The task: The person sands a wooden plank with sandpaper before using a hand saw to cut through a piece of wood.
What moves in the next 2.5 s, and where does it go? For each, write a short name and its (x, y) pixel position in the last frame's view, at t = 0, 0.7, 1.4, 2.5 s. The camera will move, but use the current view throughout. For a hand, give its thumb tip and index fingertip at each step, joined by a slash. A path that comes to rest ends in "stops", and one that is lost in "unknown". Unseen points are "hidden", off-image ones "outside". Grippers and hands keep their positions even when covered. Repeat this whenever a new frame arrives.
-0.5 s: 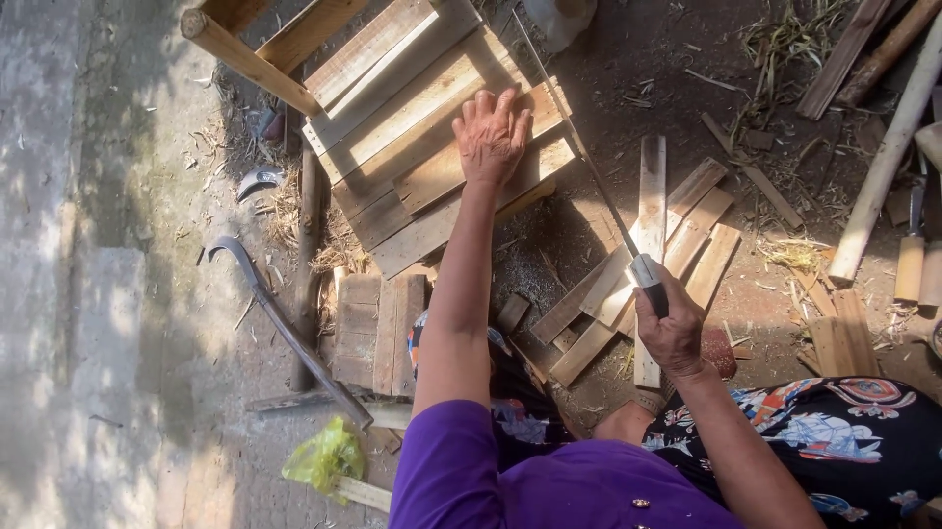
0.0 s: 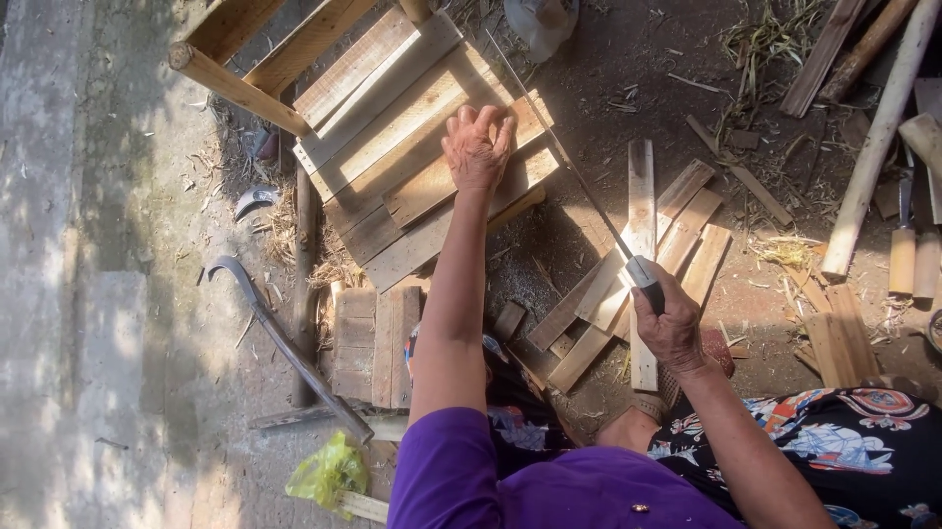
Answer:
hand saw with black and silver handle: (589, 195) (548, 127) (623, 147) (677, 220)
short wooden plank: (464, 163) (460, 159) (461, 158) (457, 182)
left hand: (507, 120)/(502, 115) (506, 117)/(498, 116) (538, 135)/(498, 114) (458, 127)/(446, 117)
right hand: (633, 288)/(645, 264) (587, 217)/(594, 191) (644, 255)/(642, 251) (678, 315)/(680, 309)

